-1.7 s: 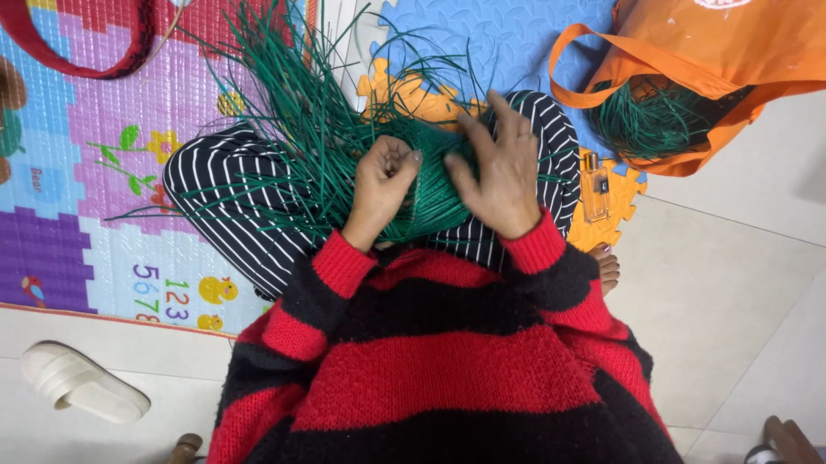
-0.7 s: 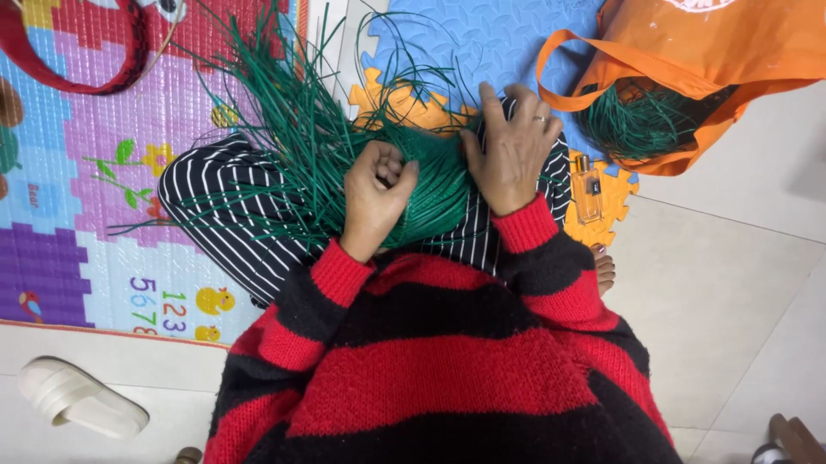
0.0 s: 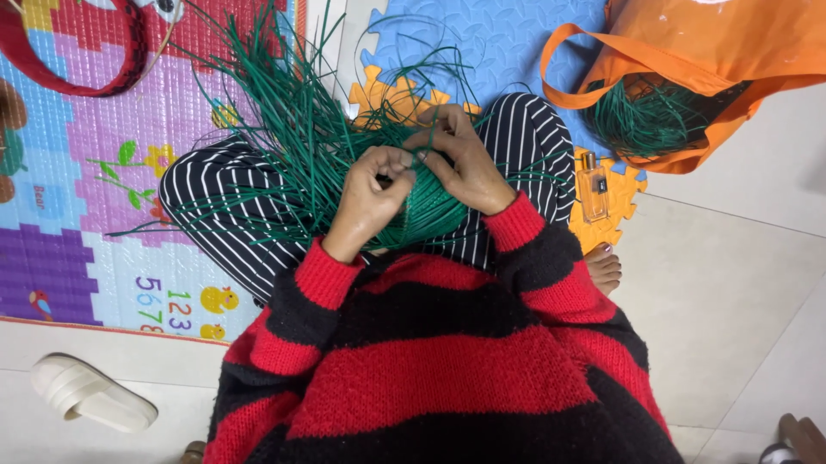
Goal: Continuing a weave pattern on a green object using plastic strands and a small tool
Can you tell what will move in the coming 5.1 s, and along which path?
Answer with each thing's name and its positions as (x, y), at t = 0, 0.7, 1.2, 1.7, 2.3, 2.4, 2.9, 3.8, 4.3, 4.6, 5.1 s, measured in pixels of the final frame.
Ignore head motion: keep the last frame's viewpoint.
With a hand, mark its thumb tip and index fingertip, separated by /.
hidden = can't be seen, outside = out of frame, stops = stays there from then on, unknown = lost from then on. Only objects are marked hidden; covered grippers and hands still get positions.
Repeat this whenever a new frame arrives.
left hand: (412, 172)/(408, 164) (409, 160)/(404, 166) (413, 166)/(408, 163) (413, 169)/(407, 157) (411, 156)/(404, 163) (412, 157)/(402, 164) (411, 161)/(406, 158) (410, 162)/(403, 149) (404, 150)/(399, 158) (409, 151)/(400, 155) (402, 147)/(405, 147)
right hand: (425, 150)/(406, 148) (431, 156)/(432, 157) (431, 160)/(423, 147) (427, 149)/(409, 144) (431, 148)/(435, 147) (449, 140)/(454, 135) (600, 77)/(615, 77) (419, 142)/(411, 137) (421, 139)/(425, 144) (437, 128)/(443, 122) (423, 141)/(409, 134)

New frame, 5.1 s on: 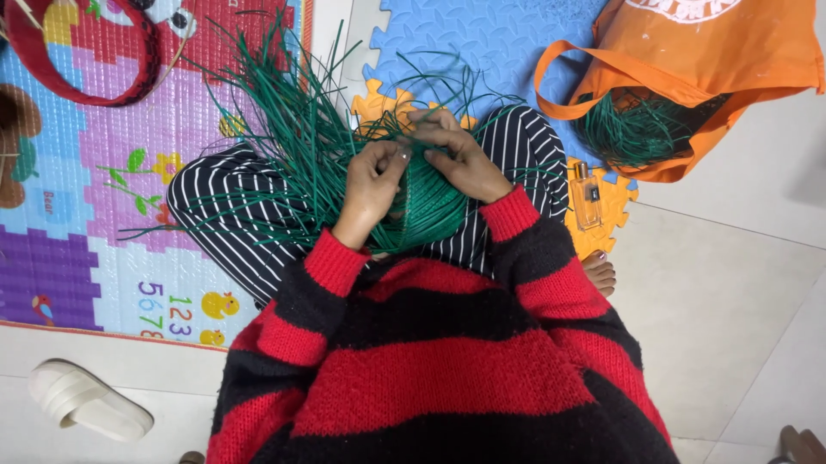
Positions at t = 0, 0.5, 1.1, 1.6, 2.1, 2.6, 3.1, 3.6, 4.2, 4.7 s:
left hand: (403, 155)/(406, 155) (407, 158)/(403, 161) (408, 155)/(405, 161) (409, 160)/(405, 155) (405, 151)/(402, 157) (406, 149)/(405, 155) (404, 151)/(398, 156) (401, 148)/(393, 150) (403, 149)/(393, 152) (413, 149)/(393, 172)
right hand: (423, 150)/(409, 142) (419, 151)/(418, 150) (446, 143)/(435, 132) (420, 147)/(412, 141) (421, 149)/(420, 148) (418, 147)/(413, 140) (422, 138)/(418, 126) (582, 28)/(591, 10) (485, 121)/(491, 120) (475, 162)/(478, 165)

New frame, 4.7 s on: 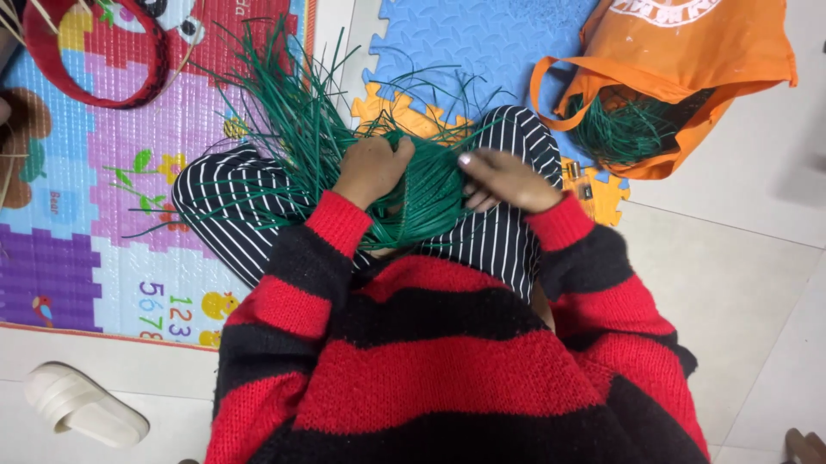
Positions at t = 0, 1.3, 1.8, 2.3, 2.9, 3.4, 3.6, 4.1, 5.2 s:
green woven basket with loose plastic strands: (416, 188) (419, 164) (414, 179) (403, 181) (400, 204) (407, 180) (404, 181) (406, 169) (411, 181)
left hand: (407, 140)/(388, 164) (402, 202)/(396, 177) (377, 172)/(383, 157) (358, 153)/(375, 128) (325, 177)/(330, 150) (206, 90)/(191, 61) (145, 81)/(119, 16) (421, 210)/(381, 162) (432, 204)/(393, 154)
right hand: (466, 149)/(470, 156) (409, 203)/(456, 173) (484, 235)/(483, 204) (408, 132)/(398, 131) (402, 192)/(391, 162) (412, 145)/(396, 128) (410, 132)/(397, 124) (400, 222)/(416, 172) unknown

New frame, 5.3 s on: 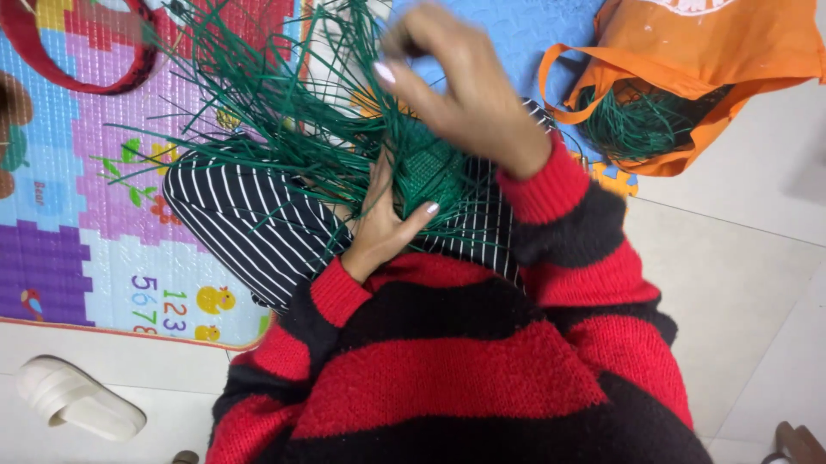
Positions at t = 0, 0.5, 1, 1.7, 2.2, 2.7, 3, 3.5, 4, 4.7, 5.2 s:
left hand: (440, 203)/(396, 141) (390, 120)/(388, 124) (299, 131)/(306, 138) (404, 203)/(393, 191) (405, 198)/(397, 186) (403, 200)/(405, 193) (403, 201)/(406, 195) (403, 202)/(410, 193) (407, 208)/(398, 157) (406, 206)/(348, 146) (410, 199)/(407, 199)
right hand: (378, 75)/(390, 58) (463, 189)/(468, 177) (472, 187)/(464, 181) (415, 189)/(409, 182) (415, 183)/(417, 182) (413, 192)/(415, 187) (412, 198)/(414, 190) (422, 187)/(409, 182) (428, 191)/(400, 191) (430, 183)/(425, 175) (424, 188)/(430, 188)

